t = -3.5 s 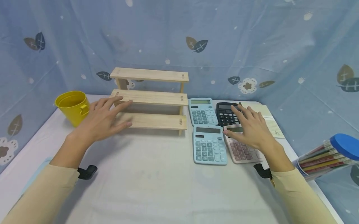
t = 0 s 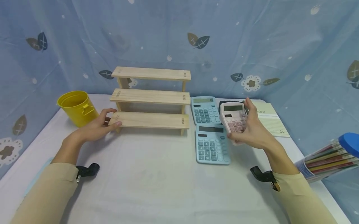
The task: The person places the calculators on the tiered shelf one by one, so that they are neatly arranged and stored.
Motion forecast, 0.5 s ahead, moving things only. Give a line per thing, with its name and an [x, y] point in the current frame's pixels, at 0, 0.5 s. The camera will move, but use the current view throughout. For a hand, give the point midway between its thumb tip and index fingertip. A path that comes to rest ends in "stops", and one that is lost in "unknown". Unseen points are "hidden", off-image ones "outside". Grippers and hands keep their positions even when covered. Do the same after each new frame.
pink calculator: [234, 121] [224, 109]
right hand: [239, 116] [227, 104]

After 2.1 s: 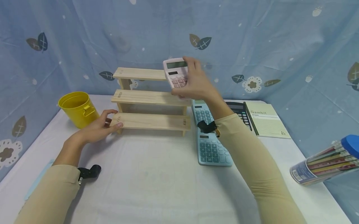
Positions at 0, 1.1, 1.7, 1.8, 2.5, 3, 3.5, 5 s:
pink calculator: [178, 76] [161, 72] [161, 72] [159, 71] [148, 68] [139, 68] [135, 67] [136, 67]
right hand: [179, 73] [156, 72] [160, 77] [159, 76] [147, 73] [137, 73] [133, 71] [164, 89]

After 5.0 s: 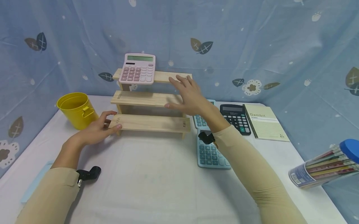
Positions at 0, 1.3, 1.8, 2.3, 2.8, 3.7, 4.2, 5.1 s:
light blue calculator: [213, 150] [213, 150] [213, 150] [217, 149] [221, 148] [227, 140] [227, 132] [213, 105]
right hand: [168, 91] [203, 127] [210, 130] [206, 138] [207, 141] [220, 133] [219, 127] [205, 101]

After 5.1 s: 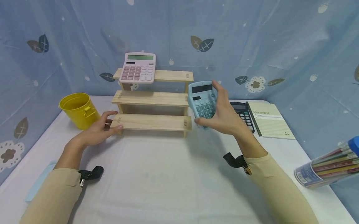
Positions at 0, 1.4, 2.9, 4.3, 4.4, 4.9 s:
light blue calculator: [204, 103] [179, 75] [170, 69] stops
right hand: [205, 100] [178, 74] [167, 70] [183, 77] [186, 79] [199, 90]

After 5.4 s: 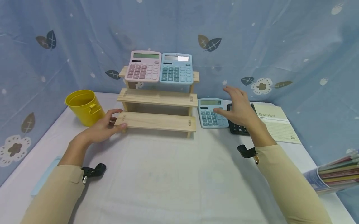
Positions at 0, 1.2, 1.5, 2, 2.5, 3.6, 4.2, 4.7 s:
black calculator: [240, 123] [240, 123] [244, 118] [244, 118] [244, 119] [246, 110] [232, 112] [213, 110]
right hand: [221, 99] [240, 111] [239, 114] [237, 117] [239, 117] [245, 108] [230, 110] [210, 110]

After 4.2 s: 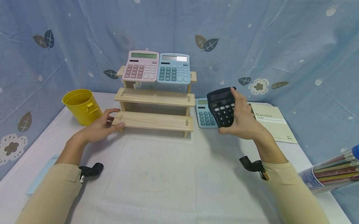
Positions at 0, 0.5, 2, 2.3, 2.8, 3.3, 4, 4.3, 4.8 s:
black calculator: [224, 109] [205, 107] [167, 108] [161, 104] [150, 99] [147, 96] [144, 95] [142, 94] [138, 93]
right hand: [227, 110] [207, 109] [167, 110] [162, 107] [151, 101] [146, 99] [146, 99] [145, 98] [139, 96]

